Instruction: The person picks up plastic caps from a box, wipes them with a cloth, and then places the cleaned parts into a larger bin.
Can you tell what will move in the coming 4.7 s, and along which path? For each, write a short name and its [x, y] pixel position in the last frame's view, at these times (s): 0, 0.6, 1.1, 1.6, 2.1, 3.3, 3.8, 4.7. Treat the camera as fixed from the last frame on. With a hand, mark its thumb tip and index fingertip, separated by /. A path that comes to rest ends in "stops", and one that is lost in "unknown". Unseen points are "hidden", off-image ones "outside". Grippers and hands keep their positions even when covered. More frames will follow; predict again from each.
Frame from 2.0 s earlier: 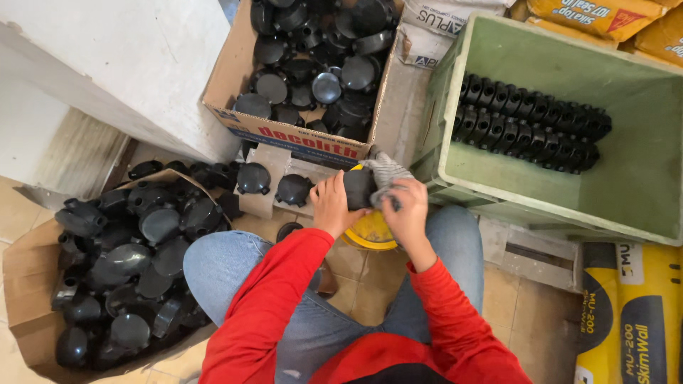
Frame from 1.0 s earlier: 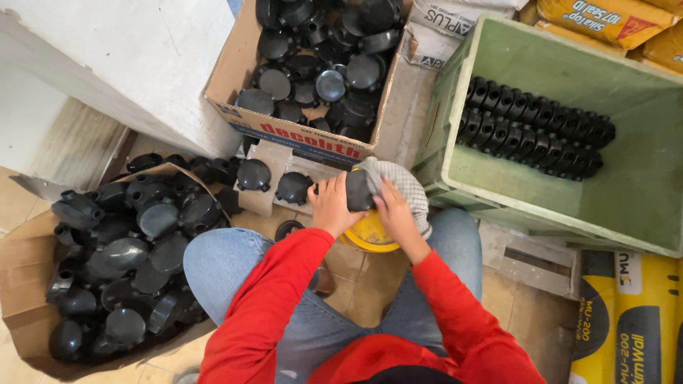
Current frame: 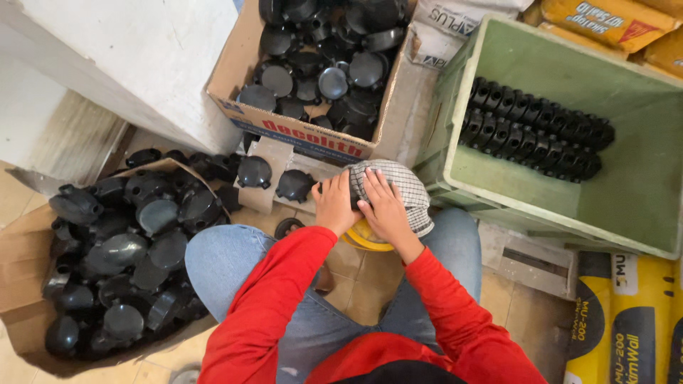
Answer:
left hand: [360, 211]/[346, 173] [363, 212]/[347, 173] [360, 210]/[346, 174] [356, 208]/[344, 170] [346, 200]/[340, 191] [352, 195]/[343, 185] [349, 194]/[342, 181] [354, 195]/[350, 177]
right hand: [358, 203]/[362, 178] [364, 194]/[374, 167] [366, 190]/[366, 167] [358, 190]/[362, 165] [344, 199]/[347, 170] [350, 185]/[357, 156] [353, 197]/[347, 175] [353, 175]/[363, 156]

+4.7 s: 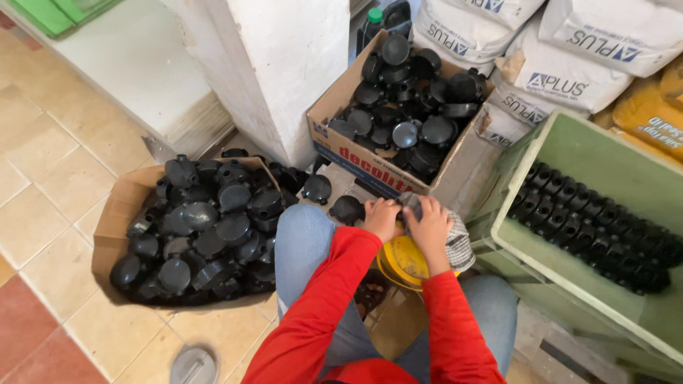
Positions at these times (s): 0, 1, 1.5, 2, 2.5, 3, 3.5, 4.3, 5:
round black plastic junction box: [406, 215] [406, 217] [412, 220] [409, 221] [408, 219] [416, 210] [418, 219] [414, 215] [423, 222]
left hand: [400, 229]/[401, 212] [405, 233]/[402, 213] [405, 235]/[403, 213] [405, 234]/[403, 213] [403, 235]/[401, 213] [409, 219]/[403, 194] [413, 231]/[421, 206] [408, 229]/[416, 204] [415, 231]/[425, 211]
right hand: [405, 210]/[418, 197] [405, 232]/[427, 202] [419, 215]/[427, 201] [408, 213]/[427, 204] [407, 222]/[433, 205] [438, 210]/[441, 212] [432, 216]/[435, 208] [427, 214]/[433, 205] [425, 224]/[437, 208]

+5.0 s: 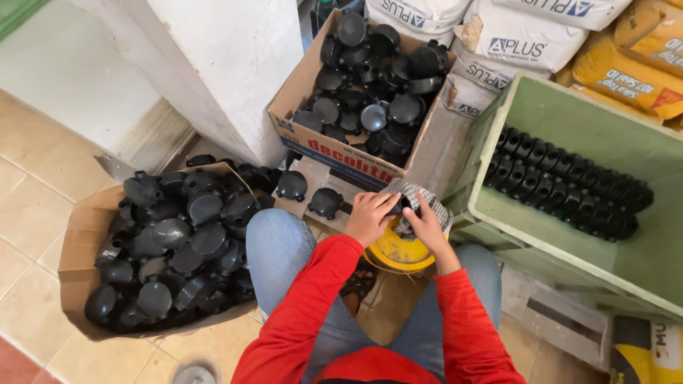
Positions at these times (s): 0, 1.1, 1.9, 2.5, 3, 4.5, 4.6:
round black plastic junction box: [400, 205] [387, 217] [387, 219] [385, 217] [387, 219] [390, 219] [392, 216]
grey striped cloth: [424, 208] [419, 210] [418, 214] [412, 216] [414, 214] [419, 215] [424, 214]
left hand: [393, 216]/[400, 194] [394, 239]/[378, 197] [388, 236]/[378, 196] [384, 233]/[380, 196] [390, 236]/[382, 196] stops
right hand: [402, 207]/[412, 189] [388, 226]/[401, 200] [387, 233]/[404, 204] [381, 238]/[379, 218] [388, 245]/[389, 221] [396, 258]/[404, 229] [395, 239]/[405, 212]

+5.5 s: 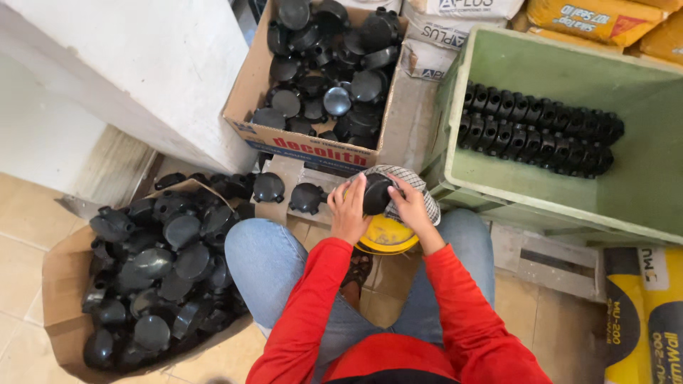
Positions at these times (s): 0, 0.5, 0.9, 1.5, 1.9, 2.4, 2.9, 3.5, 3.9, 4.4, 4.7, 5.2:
round black plastic junction box: [376, 194] [374, 195] [374, 191] [365, 201] [342, 199] [336, 194] [373, 205] [368, 200] [362, 202] [373, 196] [365, 202] [374, 194]
left hand: [371, 214]/[361, 177] [367, 203]/[370, 185] [375, 215]/[351, 177] [380, 211]/[366, 178] [368, 222]/[344, 181] [360, 217]/[359, 202] [379, 231]/[373, 187] [372, 227]/[351, 190] [366, 221]/[350, 189] [376, 225]/[353, 184] [375, 212]/[344, 183] [376, 209]/[352, 180]
right hand: [388, 187]/[387, 172] [386, 190]/[384, 174] [401, 186]/[396, 175] [382, 208]/[373, 211] [406, 196]/[402, 193] [405, 199]/[402, 196] [413, 201]/[407, 197] [375, 200]/[383, 178] [361, 218]/[357, 192] [384, 195]/[386, 176] [367, 224]/[373, 192] [376, 212]/[383, 185]

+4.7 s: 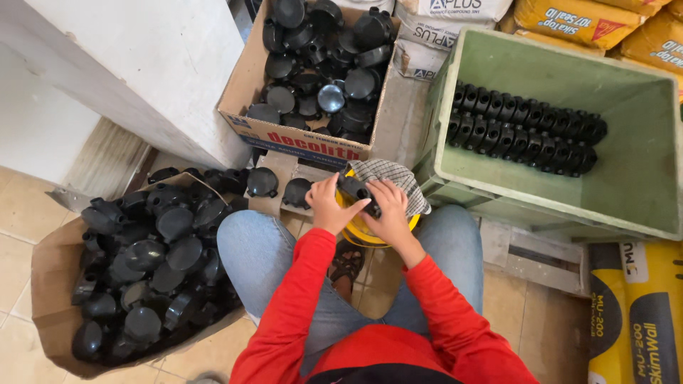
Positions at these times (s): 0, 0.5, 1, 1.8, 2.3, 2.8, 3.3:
round black plastic junction box: [357, 193] [366, 185] [378, 190] [573, 147] [630, 158] [598, 163] [584, 163]
left hand: [366, 203]/[337, 174] [368, 199]/[345, 171] [378, 201]/[358, 172] [566, 171]/[569, 121] [617, 179]/[631, 139] [574, 185]/[585, 156] [566, 180]/[575, 156]
right hand: [359, 215]/[365, 184] [368, 203]/[375, 176] [382, 208]/[388, 179] [558, 172]/[588, 144] [620, 176]/[646, 155] [596, 178]/[614, 156] [583, 179]/[603, 157]

